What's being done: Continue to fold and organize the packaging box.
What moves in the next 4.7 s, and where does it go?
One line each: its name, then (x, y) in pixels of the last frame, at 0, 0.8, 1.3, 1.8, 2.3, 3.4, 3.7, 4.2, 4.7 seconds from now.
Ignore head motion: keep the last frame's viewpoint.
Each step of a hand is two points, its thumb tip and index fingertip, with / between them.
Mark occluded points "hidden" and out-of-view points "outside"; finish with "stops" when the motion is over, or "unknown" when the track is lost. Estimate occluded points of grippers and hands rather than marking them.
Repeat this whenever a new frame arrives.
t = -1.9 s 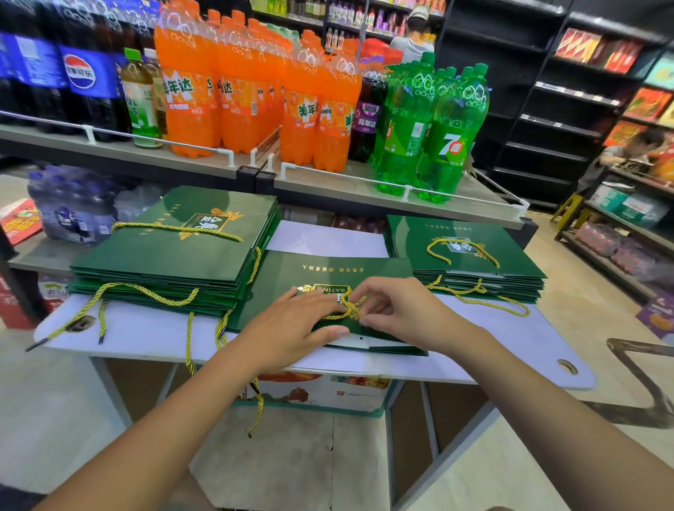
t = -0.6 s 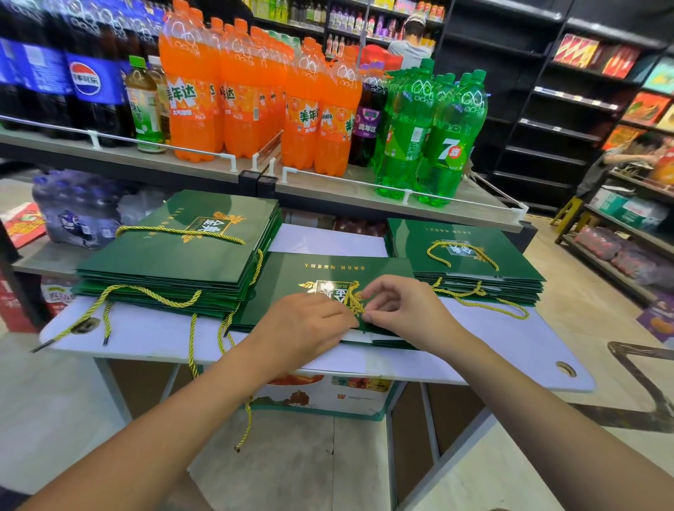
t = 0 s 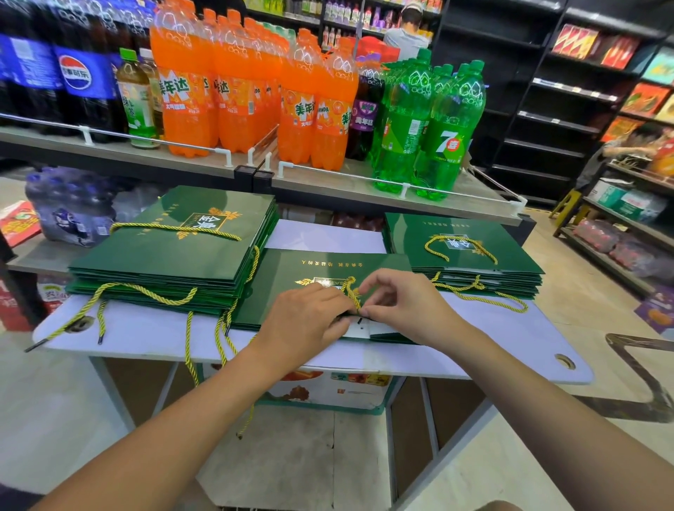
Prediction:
green paper gift bag with gold rope handles: (323, 291) (328, 290) (331, 291) stops
left hand: (349, 315)/(352, 313) (348, 307)/(350, 305) (350, 309)/(350, 306) (349, 313)/(351, 307) (336, 292)/(329, 294) (353, 265)/(324, 265) (350, 267)/(322, 270) (343, 274)/(346, 266) (348, 298)/(353, 297)
right hand: (363, 311)/(362, 297) (369, 315)/(361, 330) (361, 314)/(353, 320) (355, 335)/(351, 354) (363, 357)/(368, 315) (358, 371)/(367, 333) (358, 371)/(367, 331) (361, 370)/(367, 326) (411, 312)/(420, 289)

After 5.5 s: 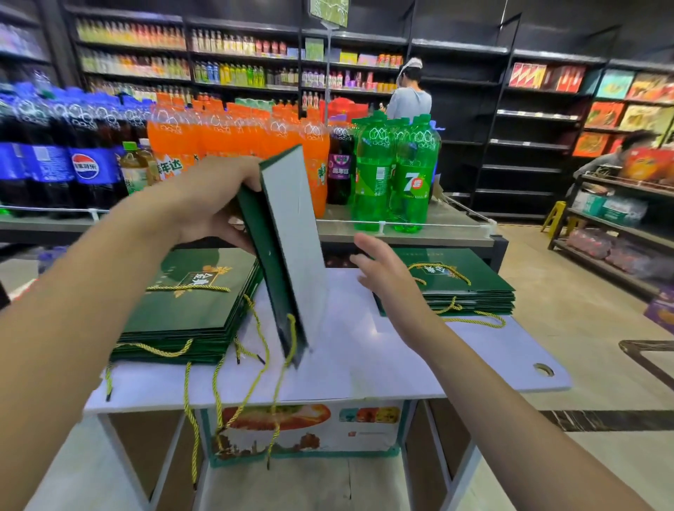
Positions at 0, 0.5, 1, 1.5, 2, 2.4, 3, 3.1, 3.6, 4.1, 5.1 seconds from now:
green paper gift bag with gold rope handles: (286, 253) (330, 282) (347, 335) (346, 345) (342, 345) (346, 347) (345, 355) (347, 356) (375, 355) (380, 353) (386, 355)
left hand: (254, 188)/(278, 190) (250, 288)/(271, 265) (308, 349)/(309, 318) (404, 385)/(404, 381) (385, 333)/(393, 327) (329, 330)/(342, 329) (306, 402)/(315, 364) (304, 405)/(315, 367) (348, 402)/(353, 366) (346, 393)/(351, 369) (351, 393)/(356, 386)
right hand: (350, 256)/(350, 233) (414, 309)/(407, 291) (422, 355)/(420, 327) (415, 365)/(416, 343) (390, 361)/(372, 348) (369, 303)/(358, 311) (341, 313)/(360, 311) (354, 316)/(356, 314) (364, 330)/(353, 335) (368, 375)/(353, 361) (369, 372)/(362, 361)

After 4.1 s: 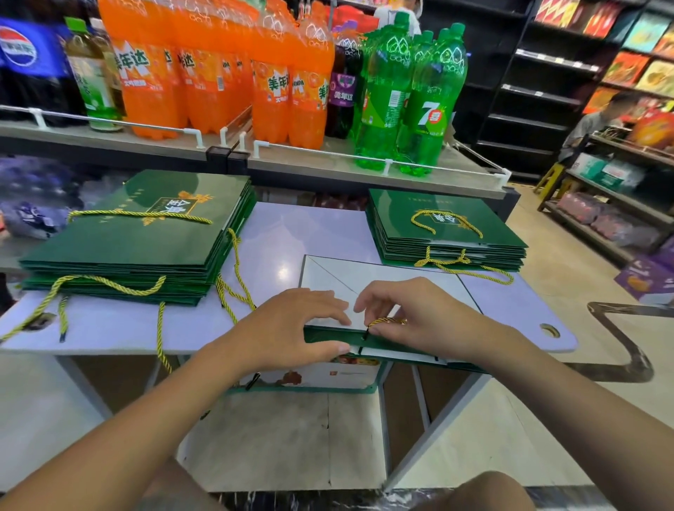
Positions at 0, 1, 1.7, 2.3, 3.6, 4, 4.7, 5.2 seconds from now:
green paper gift bag with gold rope handles: (388, 306) (394, 309) (398, 307) (400, 307) (394, 313) (389, 310) (393, 291) (366, 281)
left hand: (346, 346)/(351, 321) (351, 348)/(356, 339) (357, 333)/(358, 329) (357, 332)/(357, 332) (374, 343)/(368, 297) (374, 346)/(368, 297) (332, 294)/(329, 278) (307, 195)/(294, 184)
right hand: (372, 329)/(357, 312) (373, 325)/(366, 314) (403, 330)/(400, 352) (374, 352)/(369, 364) (373, 272)/(404, 290) (369, 267)/(398, 290) (467, 312)/(438, 290) (428, 227)/(407, 211)

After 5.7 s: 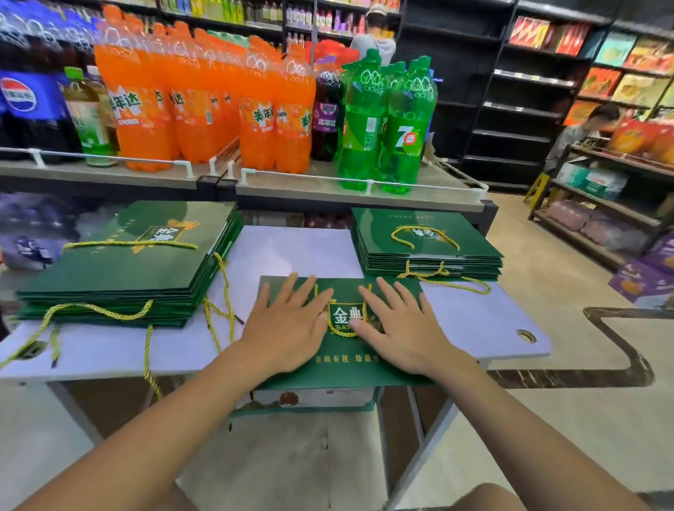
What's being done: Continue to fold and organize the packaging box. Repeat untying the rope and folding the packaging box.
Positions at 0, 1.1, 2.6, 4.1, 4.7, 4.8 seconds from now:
green paper gift bag with gold rope handles: (345, 327) (347, 328) (426, 224) (426, 231) stops
green paper gift bag with gold rope handles: (139, 244) (139, 244) (139, 244) (171, 255) (209, 248) (231, 236)
left hand: (326, 311)/(330, 283) (319, 315)/(321, 293) (368, 226)/(363, 238) (237, 297)/(213, 266) (204, 328)/(217, 255) (198, 321)/(208, 250)
right hand: (354, 319)/(360, 287) (409, 302)/(424, 294) (459, 231)/(467, 222) (326, 298)/(319, 286) (296, 215)/(283, 207) (324, 220)/(311, 204)

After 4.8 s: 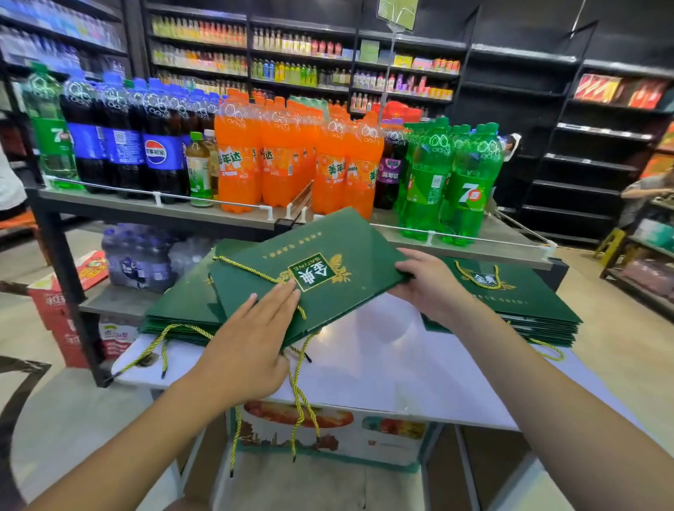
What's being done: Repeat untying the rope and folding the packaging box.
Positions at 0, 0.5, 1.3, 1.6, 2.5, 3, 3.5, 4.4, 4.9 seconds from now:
green paper gift bag with gold rope handles: (305, 276) (410, 371) (393, 365) (397, 366) (396, 367) (397, 365) (406, 359) (397, 365) (400, 372)
left hand: (283, 353)/(295, 290) (345, 422)/(374, 378) (420, 406)/(463, 383) (436, 407)/(446, 385) (434, 425)/(442, 382) (430, 401)/(441, 381) (433, 383)/(443, 378) (439, 409)/(443, 378) (411, 411)/(401, 344)
right hand: (395, 270)/(384, 255) (520, 431)/(511, 403) (472, 405)/(457, 395) (479, 376)/(460, 344) (456, 399)/(458, 399) (451, 393)/(445, 393) (459, 394)/(452, 402) (470, 365)/(485, 399) (443, 358)/(451, 370)

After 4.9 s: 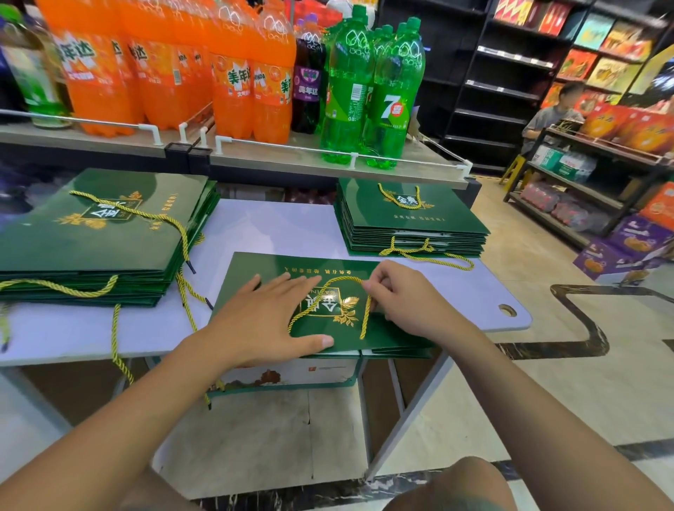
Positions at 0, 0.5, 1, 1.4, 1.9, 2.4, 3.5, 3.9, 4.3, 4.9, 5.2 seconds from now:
green paper gift bag with gold rope handles: (324, 301) (324, 300) (324, 304) (323, 304) (322, 288) (330, 236) (345, 269) (338, 297) (329, 289) stops
left hand: (330, 338)/(320, 272) (334, 341)/(304, 271) (332, 345)/(295, 275) (332, 341)/(300, 268) (313, 326)/(327, 293) (328, 177)/(312, 179) (318, 286)/(287, 315) (296, 312)/(314, 299) (292, 306)/(310, 295) stops
right hand: (363, 280)/(371, 292) (322, 289)/(328, 272) (316, 279)/(323, 275) (314, 279)/(321, 273) (340, 271)/(336, 256) (403, 201)/(397, 178) (383, 214)/(389, 222) (378, 248)/(373, 238) (397, 355)/(357, 344) (348, 255)/(330, 242) (347, 154)/(321, 149)

